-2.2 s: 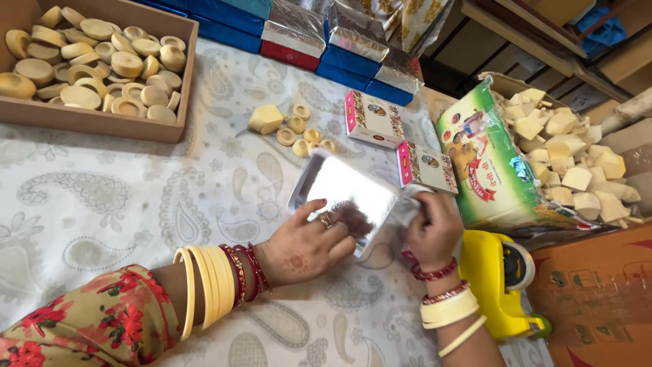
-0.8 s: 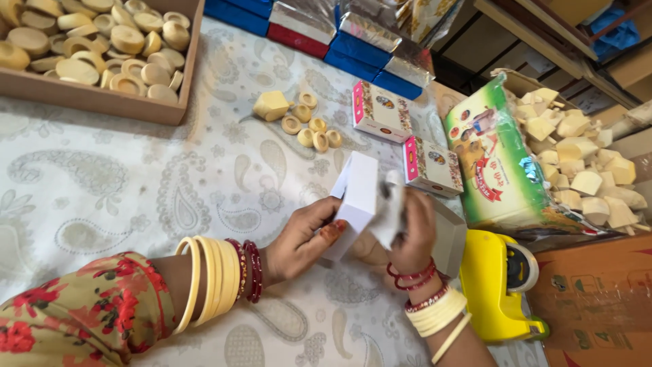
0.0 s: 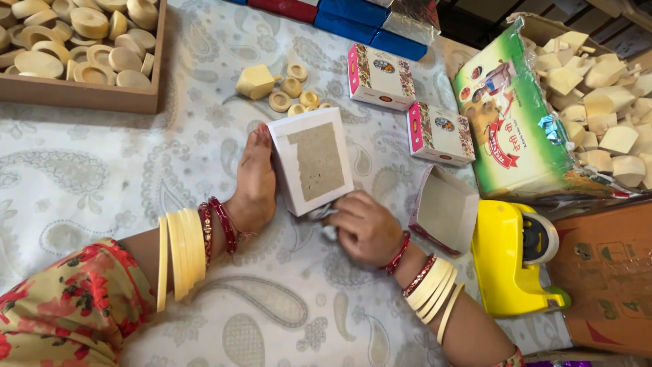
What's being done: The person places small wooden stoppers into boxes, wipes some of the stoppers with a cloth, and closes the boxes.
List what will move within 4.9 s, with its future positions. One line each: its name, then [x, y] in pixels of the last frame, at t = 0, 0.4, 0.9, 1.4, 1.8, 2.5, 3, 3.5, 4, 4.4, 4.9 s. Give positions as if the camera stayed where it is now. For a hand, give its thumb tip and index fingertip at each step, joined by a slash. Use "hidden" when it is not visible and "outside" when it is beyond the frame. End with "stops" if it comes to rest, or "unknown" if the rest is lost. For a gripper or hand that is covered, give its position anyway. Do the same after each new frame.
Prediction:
white foil-lined box tray: [312, 160] [343, 185] [349, 194] [352, 243] [349, 229] [354, 216] [387, 199] [403, 179] stops
printed pink and white box lid: [445, 210] [445, 210] [445, 210] [445, 210] [445, 210] [445, 210] [445, 210] [446, 217] [410, 286] [332, 255] [360, 257]
white wiping cloth: [326, 219] [405, 167] [395, 204] hidden hidden hidden [425, 225] [456, 202] [410, 287] [376, 243] [366, 233]
left hand: [261, 133]/[269, 124] [337, 187]/[331, 166] [350, 231]/[345, 157] [333, 304]/[365, 212] [350, 294]/[351, 203] [344, 279]/[349, 190] [334, 221]/[329, 186] [340, 275]/[358, 235] [339, 252]/[353, 214] [327, 188]/[334, 175] [305, 312]/[357, 224]
right hand: [341, 231]/[328, 225] [408, 185]/[410, 173] [404, 217]/[398, 190] [348, 252]/[344, 251] [354, 233]/[359, 217] [325, 268]/[319, 239] [429, 214]/[420, 207] [456, 192]/[458, 193] [405, 280]/[387, 276] [370, 233]/[365, 219] [368, 232]/[369, 214]

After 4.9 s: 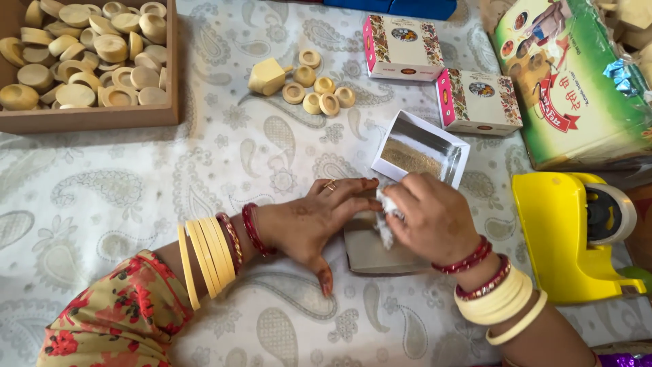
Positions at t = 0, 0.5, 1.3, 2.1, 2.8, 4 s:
printed pink and white box lid: [382, 240] [378, 235] [390, 222] [388, 220] [379, 226] [373, 195]
white wiping cloth: [387, 214] [374, 223] [356, 235] [355, 238] [384, 245] [399, 234]
left hand: [328, 296]/[377, 205] [353, 274]/[379, 184] [353, 270]/[379, 184] [354, 268]/[376, 184] [347, 269]/[374, 188] [350, 247]/[361, 182]
right hand: [390, 213]/[389, 193] [376, 228]/[373, 226] [367, 232]/[360, 231] [370, 232]/[357, 230] [401, 248]/[391, 238] [401, 228]/[391, 211]

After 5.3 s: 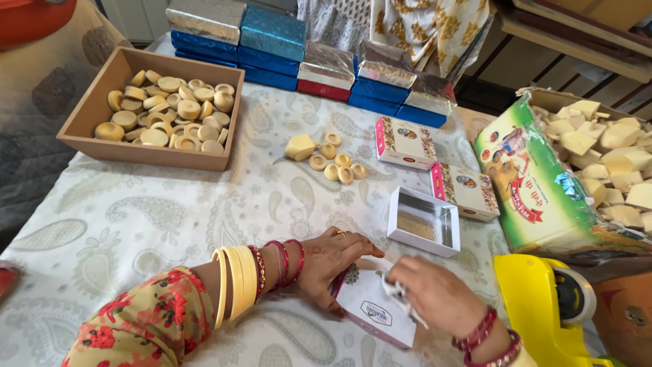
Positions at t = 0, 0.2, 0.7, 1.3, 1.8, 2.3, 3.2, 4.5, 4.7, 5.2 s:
printed pink and white box lid: [375, 302] [376, 297] [377, 286] [372, 296] [378, 290] [378, 281] [380, 285] [381, 261] [382, 271] [394, 272]
white wiping cloth: [397, 293] [381, 265] [370, 309] [359, 274] [406, 283] [371, 319] [407, 314] [408, 341] [366, 247] [380, 252]
left hand: [334, 314]/[382, 252] [340, 311]/[378, 245] [335, 311]/[382, 249] [337, 310]/[370, 253] [339, 309]/[373, 261] [339, 308]/[373, 260] [340, 309]/[373, 258] [352, 297]/[372, 236] [346, 313]/[382, 225] [354, 307]/[381, 228]
right hand: [408, 292]/[393, 282] [392, 265]/[384, 251] [385, 310]/[369, 309] [380, 285]/[359, 271] [421, 287]/[403, 283] [382, 328]/[375, 324] [411, 318]/[402, 316] [401, 317]/[399, 303] [369, 284]/[370, 254] [353, 297]/[347, 287]

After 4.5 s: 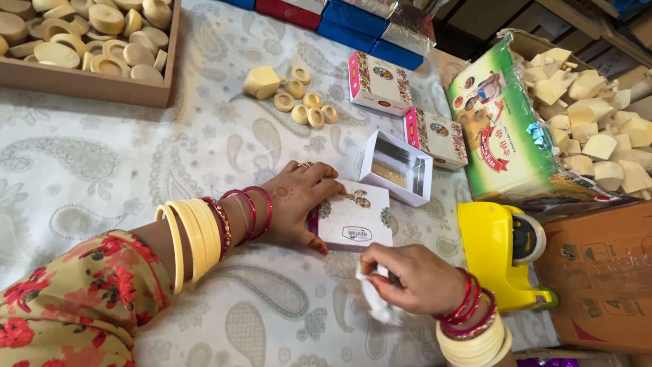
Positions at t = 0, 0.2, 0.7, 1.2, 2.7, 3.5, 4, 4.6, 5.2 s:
printed pink and white box lid: [351, 216] [352, 227] [365, 227] [361, 234] [365, 236] [363, 233] [358, 229] [391, 189] [490, 201]
white wiping cloth: [377, 296] [338, 203] [351, 208] [363, 212] [403, 239] [391, 268] [411, 247] [359, 276] [355, 282]
left hand: [321, 254]/[342, 190] [313, 271]/[354, 178] [322, 264]/[352, 181] [339, 282]/[360, 185] [335, 274]/[352, 219] [333, 271]/[352, 211] [327, 259]/[353, 204] [339, 223]/[347, 167] [457, 176]/[467, 215]
right hand: [371, 272]/[369, 259] [340, 242]/[341, 211] [321, 254]/[315, 244] [374, 209]/[374, 197] [410, 244]/[398, 236] [397, 275]/[389, 263] [413, 256]/[408, 247] [354, 281]/[347, 267] [344, 284]/[328, 267]

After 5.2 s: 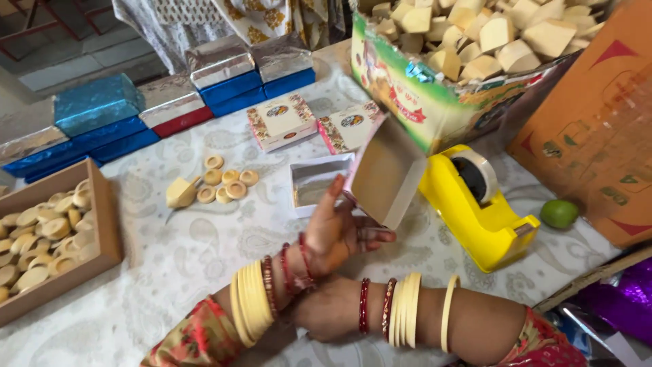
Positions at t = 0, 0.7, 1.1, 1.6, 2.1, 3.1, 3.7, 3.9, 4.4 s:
printed pink and white box lid: [386, 171] [393, 216] stops
white wiping cloth: [299, 324] [294, 334] [287, 332] [272, 335] [278, 318] stops
faceted wooden block with peg: [181, 192] hidden hidden [168, 180] [284, 210] [267, 237] stops
round wooden stopper: [206, 194] [206, 194] [206, 194] [206, 194] [206, 194] [204, 185] [202, 184] [246, 192] [243, 191]
left hand: [335, 175]/[380, 195] [210, 185]/[183, 160] [196, 218]/[179, 189] [175, 190]/[156, 168] [292, 223]/[280, 189] [201, 188]/[193, 178] [201, 197]/[188, 177] [241, 208]/[235, 185] [240, 202]/[233, 180]
right hand: [303, 326]/[281, 320] [314, 338]/[288, 328] [309, 336]/[285, 328] [283, 337]/[264, 321] [306, 254]/[293, 245] [283, 273]/[282, 268] [285, 296]/[281, 290] [285, 299]/[280, 293] [286, 306]/[282, 301]

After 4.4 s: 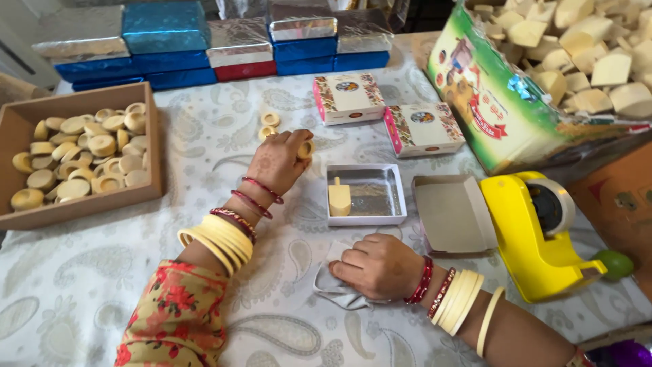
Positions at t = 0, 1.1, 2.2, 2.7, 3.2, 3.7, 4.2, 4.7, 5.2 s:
white foil-lined box tray: [366, 195] [366, 195] [366, 195] [366, 195] [366, 195] [366, 195] [366, 195] [364, 198] [332, 208]
round wooden stopper: [305, 150] [358, 183] [352, 185] stops
round wooden stopper: [279, 158] [279, 158] [279, 158] [279, 158] [313, 154] [366, 200] stops
left hand: [307, 159]/[309, 135] [363, 196]/[362, 169] [346, 195]/[346, 181] [274, 148]/[267, 139] [315, 170]/[310, 147] [366, 208]/[368, 180] [354, 214]/[364, 203] [345, 209]/[338, 149] [312, 240]/[313, 168]
right hand: [341, 272]/[338, 267] [359, 232]/[379, 209] [371, 233]/[390, 210] [352, 263]/[364, 257] [350, 284]/[366, 277] [349, 301]/[361, 289] [347, 296]/[358, 283] [346, 317]/[358, 286] [351, 314]/[358, 290]

